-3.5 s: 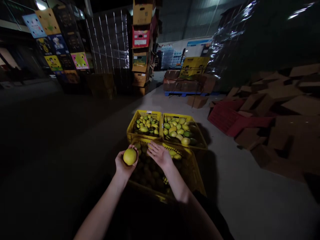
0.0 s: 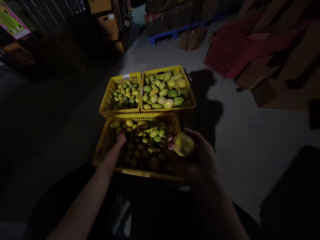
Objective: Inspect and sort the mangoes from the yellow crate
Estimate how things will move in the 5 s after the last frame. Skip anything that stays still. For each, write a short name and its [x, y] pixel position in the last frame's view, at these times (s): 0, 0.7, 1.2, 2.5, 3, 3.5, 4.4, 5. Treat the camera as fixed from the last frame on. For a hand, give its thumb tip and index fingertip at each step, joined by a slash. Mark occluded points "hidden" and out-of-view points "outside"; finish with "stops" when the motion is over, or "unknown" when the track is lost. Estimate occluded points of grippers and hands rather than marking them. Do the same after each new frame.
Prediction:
small yellow mango: [183, 145] [178, 143] [166, 140] [148, 137] [146, 137] [144, 137] [125, 146] [126, 145]
large pear-shaped yellow-green mango: [114, 124] hidden hidden [119, 129] [135, 177] [114, 142] [99, 153] [103, 150]
left hand: [127, 139]/[124, 130] [120, 130]/[119, 126] [116, 138]/[116, 127] [115, 124]/[116, 127] [141, 168]/[142, 159] [112, 130]/[128, 130] [97, 137]/[107, 139] [97, 136]/[106, 134]
right hand: [182, 129]/[183, 130] [175, 130]/[175, 130] [165, 125]/[166, 127] [152, 128]/[150, 127] unknown

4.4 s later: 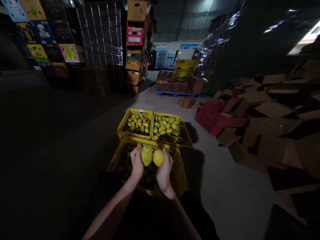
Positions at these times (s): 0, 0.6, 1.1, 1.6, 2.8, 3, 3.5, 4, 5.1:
small yellow mango: [158, 157] [159, 157] [156, 145] [140, 145] [147, 148] [147, 149] [144, 150] [141, 151] [145, 150]
large pear-shaped yellow-green mango: [146, 155] [146, 155] [144, 155] [148, 155] [157, 156] [158, 156] [159, 155] [168, 152] [161, 156]
left hand: [141, 146]/[144, 150] [139, 145]/[142, 146] [140, 148]/[146, 147] [135, 140]/[141, 141] [140, 142]/[147, 141] [141, 143]/[148, 142] [141, 142]/[147, 143] [139, 145]/[146, 145] [140, 145]/[149, 146]
right hand: [164, 150]/[161, 149] [165, 149]/[161, 148] [147, 153]/[150, 140] [141, 159]/[149, 145] unknown

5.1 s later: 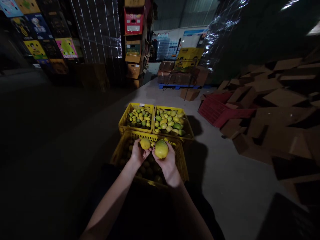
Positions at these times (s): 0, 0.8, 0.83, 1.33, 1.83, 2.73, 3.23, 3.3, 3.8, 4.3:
small yellow mango: [145, 143] [143, 138] [143, 137] [144, 137] [140, 132] [139, 135] [141, 134] [140, 134] [138, 139] [139, 146]
large pear-shaped yellow-green mango: [162, 149] [161, 141] [163, 141] [160, 140] [159, 137] [159, 137] [156, 139] [157, 141] [157, 143] [161, 146]
left hand: [141, 139]/[149, 139] [149, 139]/[144, 132] [150, 140]/[143, 131] [147, 143]/[141, 132] [136, 135]/[137, 130] [138, 136]/[138, 135] [136, 136]/[139, 134] [136, 136]/[140, 134] [132, 133]/[141, 135] [136, 134]/[144, 140]
right hand: [165, 141]/[163, 141] [158, 140]/[163, 134] [158, 140]/[163, 134] [154, 145]/[164, 134] [165, 140]/[163, 138] [164, 140]/[161, 138] [164, 137]/[159, 134] [164, 137]/[158, 135] [165, 137]/[157, 137] [165, 137]/[157, 138]

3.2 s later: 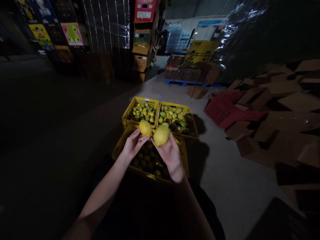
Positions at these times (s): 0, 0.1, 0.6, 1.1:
small yellow mango: [146, 128] [145, 129] [142, 133] [143, 140]
large pear-shaped yellow-green mango: [162, 135] [162, 136] [162, 138] [166, 142]
left hand: [141, 130]/[144, 128] [141, 130]/[145, 128] [136, 127]/[146, 130] [141, 128]/[149, 134]

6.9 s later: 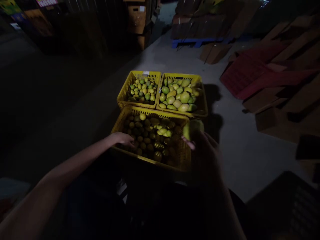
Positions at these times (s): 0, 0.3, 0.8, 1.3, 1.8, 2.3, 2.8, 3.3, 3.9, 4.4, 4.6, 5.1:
elongated green mango: hidden [191, 128] [202, 129] [171, 132] [167, 130] [170, 123] [168, 120] [164, 125] [166, 122] [168, 130] [166, 132] [164, 131]
plump green mango: hidden hidden hidden [137, 112] [141, 113] [146, 115] [145, 114] [143, 116] [146, 116] [143, 119] [141, 122] [141, 124]
left hand: [134, 146]/[134, 142] [140, 124]/[137, 118] [141, 122]/[135, 115] [130, 102]/[144, 112] [143, 113]/[145, 111] [154, 125]/[149, 105] [154, 124]/[147, 103] [138, 106]/[150, 114] [140, 108]/[149, 114] [140, 110]/[149, 113] [142, 110]/[150, 116] [142, 111]/[152, 115]

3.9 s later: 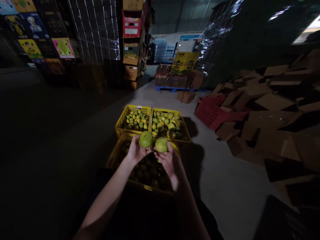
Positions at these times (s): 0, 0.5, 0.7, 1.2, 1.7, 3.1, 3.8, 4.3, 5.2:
elongated green mango: [162, 145] [163, 151] [162, 153] [161, 152] [159, 149] [164, 143] [162, 144] [163, 143] [145, 142]
plump green mango: [146, 140] [143, 143] [142, 145] [142, 146] [144, 139] [146, 138] [148, 145] [142, 142] [143, 153]
left hand: [141, 134]/[148, 139] [140, 136]/[148, 138] [142, 135]/[149, 140] [143, 136]/[151, 140] [139, 136]/[148, 136] [150, 142]/[147, 133] [154, 156]/[150, 136] [142, 136]/[146, 136] unknown
right hand: [168, 142]/[160, 143] [169, 141]/[160, 145] [172, 141]/[159, 147] [168, 143]/[159, 145] [162, 142]/[157, 144] [161, 147]/[167, 139] [158, 150]/[167, 140] [162, 146]/[166, 139] [137, 161]/[145, 142]

